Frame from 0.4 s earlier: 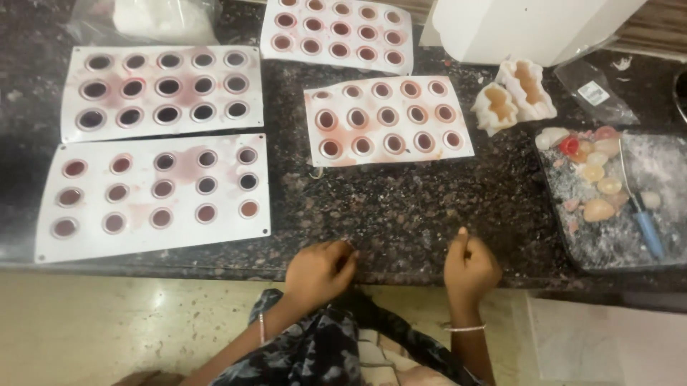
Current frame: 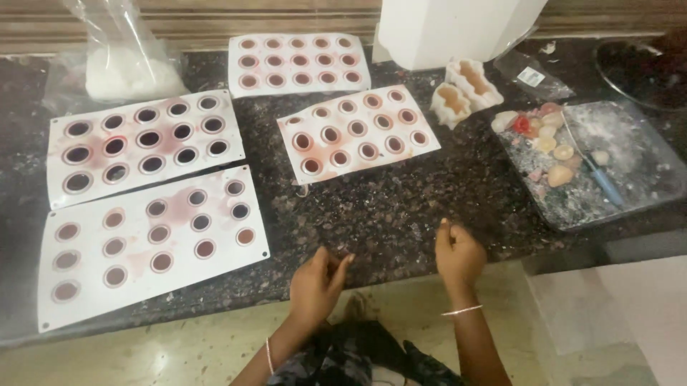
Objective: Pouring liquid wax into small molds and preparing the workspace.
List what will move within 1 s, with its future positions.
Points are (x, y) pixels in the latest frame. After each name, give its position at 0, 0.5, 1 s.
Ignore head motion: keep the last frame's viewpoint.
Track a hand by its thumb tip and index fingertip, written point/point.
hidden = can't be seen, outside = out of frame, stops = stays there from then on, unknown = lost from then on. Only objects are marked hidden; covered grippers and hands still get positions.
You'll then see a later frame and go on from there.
left hand: (349, 260)/(330, 267) (336, 297)/(329, 278) (384, 247)/(376, 250)
right hand: (443, 222)/(446, 245) (445, 218)/(447, 237) (511, 227)/(513, 239)

